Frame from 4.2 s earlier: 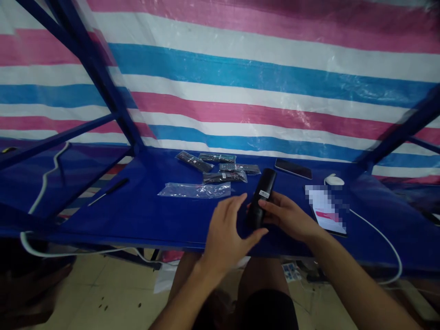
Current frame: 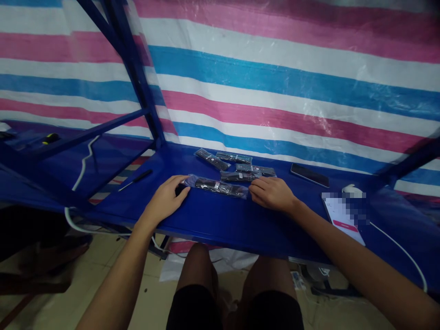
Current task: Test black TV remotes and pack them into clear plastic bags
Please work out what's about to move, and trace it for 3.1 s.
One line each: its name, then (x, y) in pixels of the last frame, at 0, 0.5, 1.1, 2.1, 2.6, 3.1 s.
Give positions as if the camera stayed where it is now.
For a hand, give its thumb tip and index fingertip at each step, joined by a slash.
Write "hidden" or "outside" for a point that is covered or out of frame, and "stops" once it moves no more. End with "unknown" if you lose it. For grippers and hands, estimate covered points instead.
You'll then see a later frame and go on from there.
black TV remote: (219, 187) (224, 181) (249, 191) (259, 194) (260, 200) (259, 207)
clear plastic bag: (219, 187) (231, 179) (256, 191) (266, 188) (260, 195) (259, 203)
left hand: (190, 187)/(190, 177) (192, 189)/(192, 179) (196, 190)/(198, 180) (290, 168)/(283, 170) (263, 172)/(259, 171) (260, 174)/(260, 179)
right hand: (252, 192)/(252, 191) (267, 166)/(265, 164) (296, 187)/(292, 183) (306, 160)/(298, 155) (269, 172)/(266, 172) (266, 179)/(263, 180)

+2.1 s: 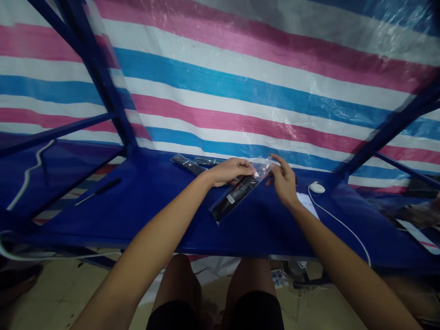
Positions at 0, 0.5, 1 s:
black TV remote: (234, 198) (235, 203) (234, 211)
clear plastic bag: (240, 192) (235, 199) (235, 207)
left hand: (259, 171)/(253, 173) (237, 176)/(234, 175) (235, 179)/(235, 183)
right hand: (272, 163)/(267, 159) (243, 176)/(241, 176) (240, 183)/(238, 184)

